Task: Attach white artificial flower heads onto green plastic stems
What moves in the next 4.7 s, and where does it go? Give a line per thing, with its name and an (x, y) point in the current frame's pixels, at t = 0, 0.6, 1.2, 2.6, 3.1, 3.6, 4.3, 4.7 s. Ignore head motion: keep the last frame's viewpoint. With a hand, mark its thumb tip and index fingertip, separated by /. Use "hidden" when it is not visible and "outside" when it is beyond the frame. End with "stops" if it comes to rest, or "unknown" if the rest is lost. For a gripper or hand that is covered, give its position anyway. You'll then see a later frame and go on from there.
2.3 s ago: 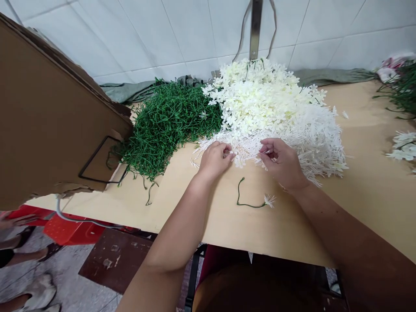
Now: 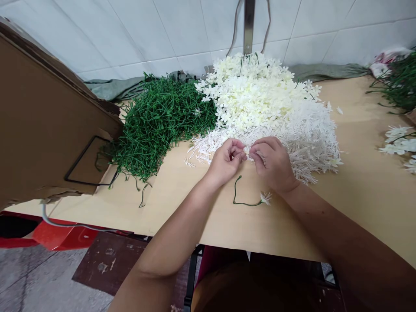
green stem with white flower: (247, 204) (247, 204) (247, 204) (240, 190) (231, 184) (225, 180) (226, 183) (230, 181)
white flower head: (247, 152) (247, 153) (250, 153) (250, 160) (250, 159) (247, 159) (247, 161) (249, 157)
left hand: (245, 155)/(243, 149) (247, 156)/(244, 150) (248, 151)/(245, 149) (245, 165)/(244, 164) (249, 164)/(243, 166) (248, 163)/(241, 165) (248, 164)/(242, 167) (251, 158)/(245, 166)
right hand: (255, 152)/(251, 157) (253, 153)/(250, 157) (251, 152)/(257, 152) (249, 161)/(252, 160) (252, 157)/(255, 157) (243, 161)/(252, 160) (243, 163)/(249, 163) (246, 156)/(252, 156)

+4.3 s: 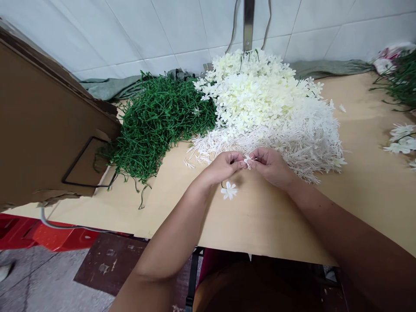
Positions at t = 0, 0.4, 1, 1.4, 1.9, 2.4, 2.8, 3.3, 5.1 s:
left hand: (249, 164)/(242, 167) (252, 158)/(246, 167) (254, 154)/(245, 164) (255, 156)/(244, 166) (252, 156)/(245, 163) (255, 155)/(247, 166) (255, 155)/(247, 166) (256, 155)/(246, 165) (248, 146)/(250, 157)
right hand: (244, 164)/(250, 164) (248, 157)/(253, 157) (246, 156)/(253, 156) (244, 159)/(251, 159) (251, 158)/(256, 156) (252, 158)/(257, 157) (252, 158)/(258, 158) (251, 155)/(256, 159) unknown

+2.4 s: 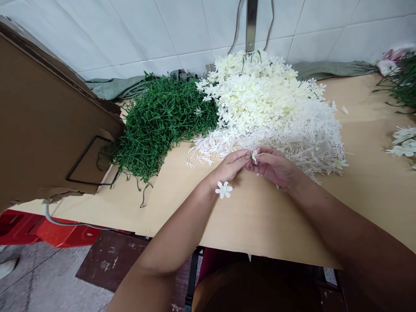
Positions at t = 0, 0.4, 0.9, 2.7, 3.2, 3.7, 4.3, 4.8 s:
forked green plastic stem: hidden hidden hidden hidden hidden (217, 96) (252, 146) (239, 163)
left hand: (256, 156)/(248, 166) (256, 156)/(248, 167) (256, 156)/(247, 166) (249, 147)/(251, 158) (247, 158)/(252, 154) (250, 153)/(252, 156) (246, 145)/(251, 142) (217, 129)/(213, 122)

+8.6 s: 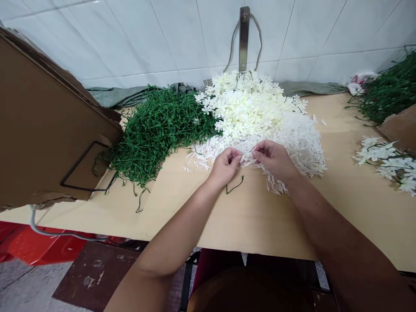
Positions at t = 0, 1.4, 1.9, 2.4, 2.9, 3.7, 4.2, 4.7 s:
left hand: (242, 157)/(241, 158) (248, 155)/(241, 158) (241, 152)/(237, 156) (206, 145)/(207, 142) (207, 145)/(208, 144) (215, 145)/(216, 142) (221, 148)/(223, 148) (214, 141)/(215, 141)
right hand: (250, 153)/(254, 153) (245, 153)/(247, 155) (247, 163)/(249, 166) (239, 179)/(243, 184) unknown

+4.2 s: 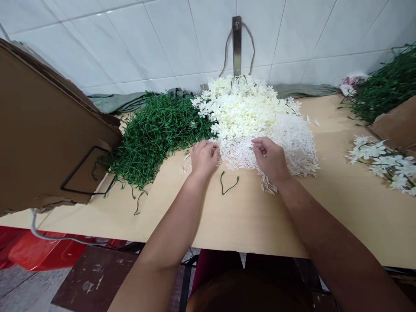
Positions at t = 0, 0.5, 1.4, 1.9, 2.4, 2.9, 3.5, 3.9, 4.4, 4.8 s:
white flower head: hidden (210, 144) (234, 154) (236, 154) (238, 157) stops
left hand: (217, 150)/(219, 150) (210, 143)/(210, 144) (237, 152)/(232, 155) (238, 153)/(233, 155) (241, 154)/(237, 157) (240, 155)/(236, 157) (240, 154)/(236, 154) (240, 157)/(238, 155) (240, 156)/(235, 154) (237, 158)/(237, 157)
right hand: (254, 149)/(251, 144) (254, 148)/(249, 148) (249, 148)/(249, 151) (245, 153)/(243, 157) (244, 156)/(244, 157) (244, 156)/(243, 158) (244, 157)/(242, 157) (243, 157)/(243, 156) (241, 159)/(241, 157) (240, 158)/(243, 157)

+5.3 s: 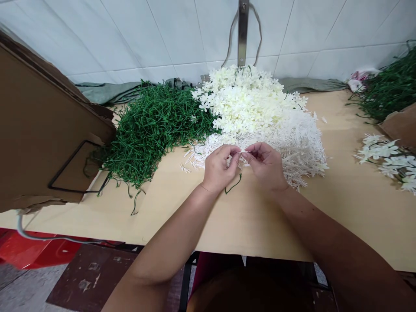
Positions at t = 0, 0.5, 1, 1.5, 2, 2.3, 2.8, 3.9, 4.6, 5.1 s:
forked green plastic stem: (228, 192) (228, 192) (228, 192) (228, 192) (228, 192) (228, 192) (228, 192) (228, 192) (224, 182) (223, 178)
white flower head: (242, 153) (244, 154) (242, 153) (240, 152) (239, 155) (239, 155) (240, 155) (241, 156) (238, 160) (239, 161)
left hand: (238, 156)/(242, 153) (242, 156)/(245, 157) (243, 153)/(239, 153) (240, 152)/(235, 152) (239, 154)/(235, 154) (240, 155)/(236, 154) (240, 156)/(236, 156) (239, 159)/(236, 160) (228, 168)/(228, 167) (238, 166)/(233, 168)
right hand: (242, 154)/(246, 152) (243, 151)/(250, 152) (242, 153)/(247, 155) (245, 151)/(242, 153) (239, 158)/(243, 160) (241, 158)/(245, 161) (235, 163)/(244, 158) (240, 154)/(246, 156) (236, 162)/(242, 161) (237, 163)/(243, 163)

